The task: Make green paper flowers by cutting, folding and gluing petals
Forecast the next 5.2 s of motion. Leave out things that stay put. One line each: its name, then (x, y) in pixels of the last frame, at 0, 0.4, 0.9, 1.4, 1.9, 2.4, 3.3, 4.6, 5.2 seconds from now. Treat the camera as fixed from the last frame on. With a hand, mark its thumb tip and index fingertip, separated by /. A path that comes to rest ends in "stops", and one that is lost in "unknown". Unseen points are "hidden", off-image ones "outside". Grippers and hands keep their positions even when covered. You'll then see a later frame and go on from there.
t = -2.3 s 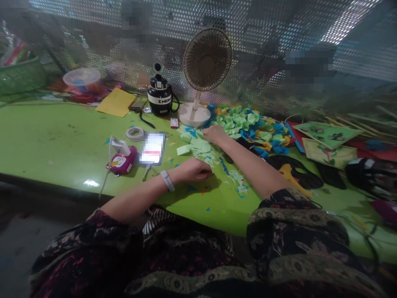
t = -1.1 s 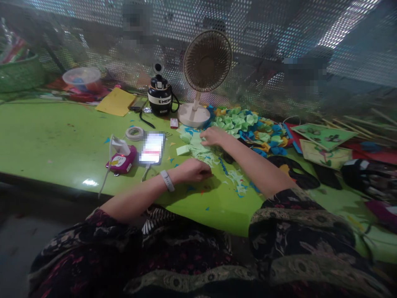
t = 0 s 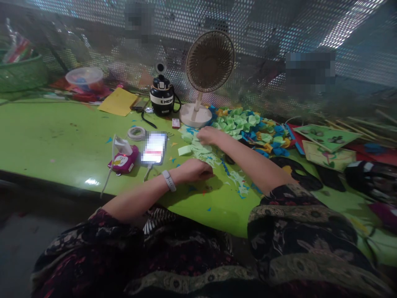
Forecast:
light green paper piece: hidden hidden hidden (200, 136) (207, 146) (215, 157) (214, 162) stops
left hand: (212, 176)/(208, 177) (212, 176)/(208, 177) (212, 176)/(208, 177) (212, 175)/(207, 177) (205, 141)/(207, 151) (209, 154)/(211, 157) (221, 166)/(223, 165) (220, 164)/(222, 160) (219, 167)/(216, 171)
right hand: (204, 140)/(200, 139) (202, 138)/(201, 140) (201, 140)/(203, 138) (200, 136)/(202, 136) (212, 147)/(213, 149) (217, 165)/(214, 162) (222, 164)/(222, 166) (231, 158)/(230, 164) (222, 163)/(226, 168)

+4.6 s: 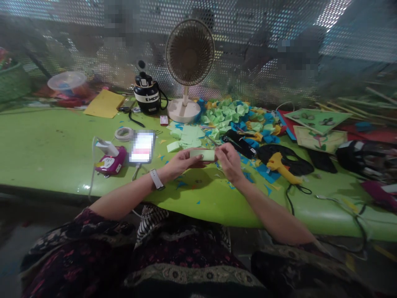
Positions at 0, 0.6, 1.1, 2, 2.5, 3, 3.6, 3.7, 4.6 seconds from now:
left hand: (205, 156)/(208, 152) (205, 160)/(203, 164) (202, 156)/(198, 160) (202, 160)/(197, 163) (200, 148)/(198, 153) (201, 154)/(194, 160) (203, 160)/(199, 163) (204, 162)/(201, 164) (202, 161)/(201, 167)
right hand: (215, 149)/(216, 155) (207, 155)/(212, 160) (208, 160)/(210, 163) (205, 157)/(210, 163) (203, 156)/(203, 162) (206, 164)/(196, 163) (202, 159)/(203, 160) (202, 159)/(205, 160) (200, 160)/(207, 162)

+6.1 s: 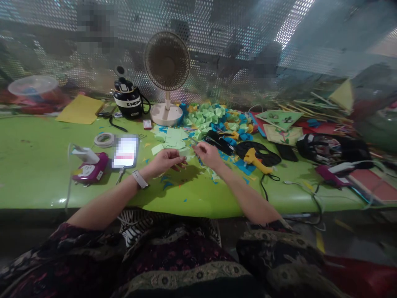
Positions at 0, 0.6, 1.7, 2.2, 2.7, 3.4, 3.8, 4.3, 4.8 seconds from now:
black-handled scissors: hidden (201, 149) (191, 152) (190, 157) stops
light green paper piece: (187, 153) (182, 152) (176, 143) stops
left hand: (187, 159)/(181, 162) (184, 154)/(179, 157) (176, 140)/(171, 147) (178, 142)/(174, 149) (178, 142)/(173, 150) (175, 139)/(173, 146) (178, 142)/(176, 148) (175, 140)/(173, 146) (176, 140)/(173, 146)
right hand: (192, 147)/(196, 155) (204, 155)/(208, 154) (189, 162)/(194, 160) (185, 167)/(192, 163) (184, 165)/(193, 163) (184, 162)/(194, 164) stops

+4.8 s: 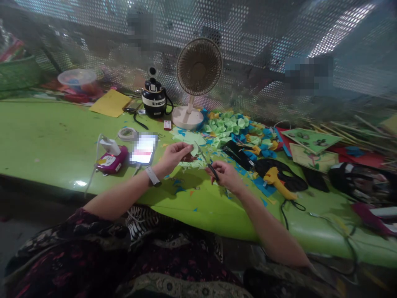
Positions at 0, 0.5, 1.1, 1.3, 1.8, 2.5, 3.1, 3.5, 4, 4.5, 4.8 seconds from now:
black-handled scissors: (208, 164) (210, 161) (223, 152) (222, 154) (221, 160) stops
light green paper piece: (194, 150) (195, 149) (195, 152) (193, 151) (195, 151) (201, 161) (197, 162) (189, 149) (181, 136) (178, 132) (179, 133)
light green paper semicircle: hidden hidden hidden hidden hidden hidden (207, 169) (197, 184) (193, 182) stops
left hand: (196, 146)/(191, 151) (194, 145)/(189, 150) (194, 149)/(195, 150) (196, 156)/(198, 150) (197, 156)/(199, 148) (203, 162)/(202, 154) (197, 158)/(195, 157) (189, 147)/(190, 146) (180, 134)/(181, 132) (176, 129)/(176, 128) (177, 131)/(177, 129)
right hand: (202, 170)/(212, 173) (205, 167)/(213, 172) (222, 159)/(227, 160) (222, 161)/(226, 161) (223, 166)/(227, 166) (200, 168)/(202, 173) (204, 167)/(208, 172) (195, 179)/(203, 184) (217, 155)/(222, 163) (222, 146)/(226, 153) (202, 148)/(202, 147)

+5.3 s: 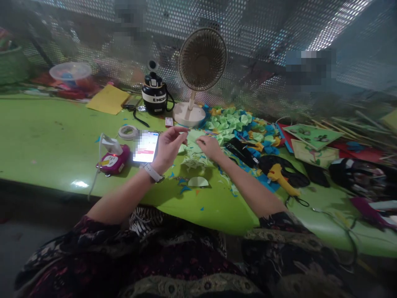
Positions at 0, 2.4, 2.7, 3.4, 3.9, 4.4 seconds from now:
light green paper piece: (187, 136) (199, 150) (200, 148) (212, 153) stops
left hand: (188, 134)/(188, 132) (203, 152)/(198, 149) (204, 153)/(202, 141) (208, 156)/(201, 150) (207, 157)/(203, 157) (208, 159)/(205, 158)

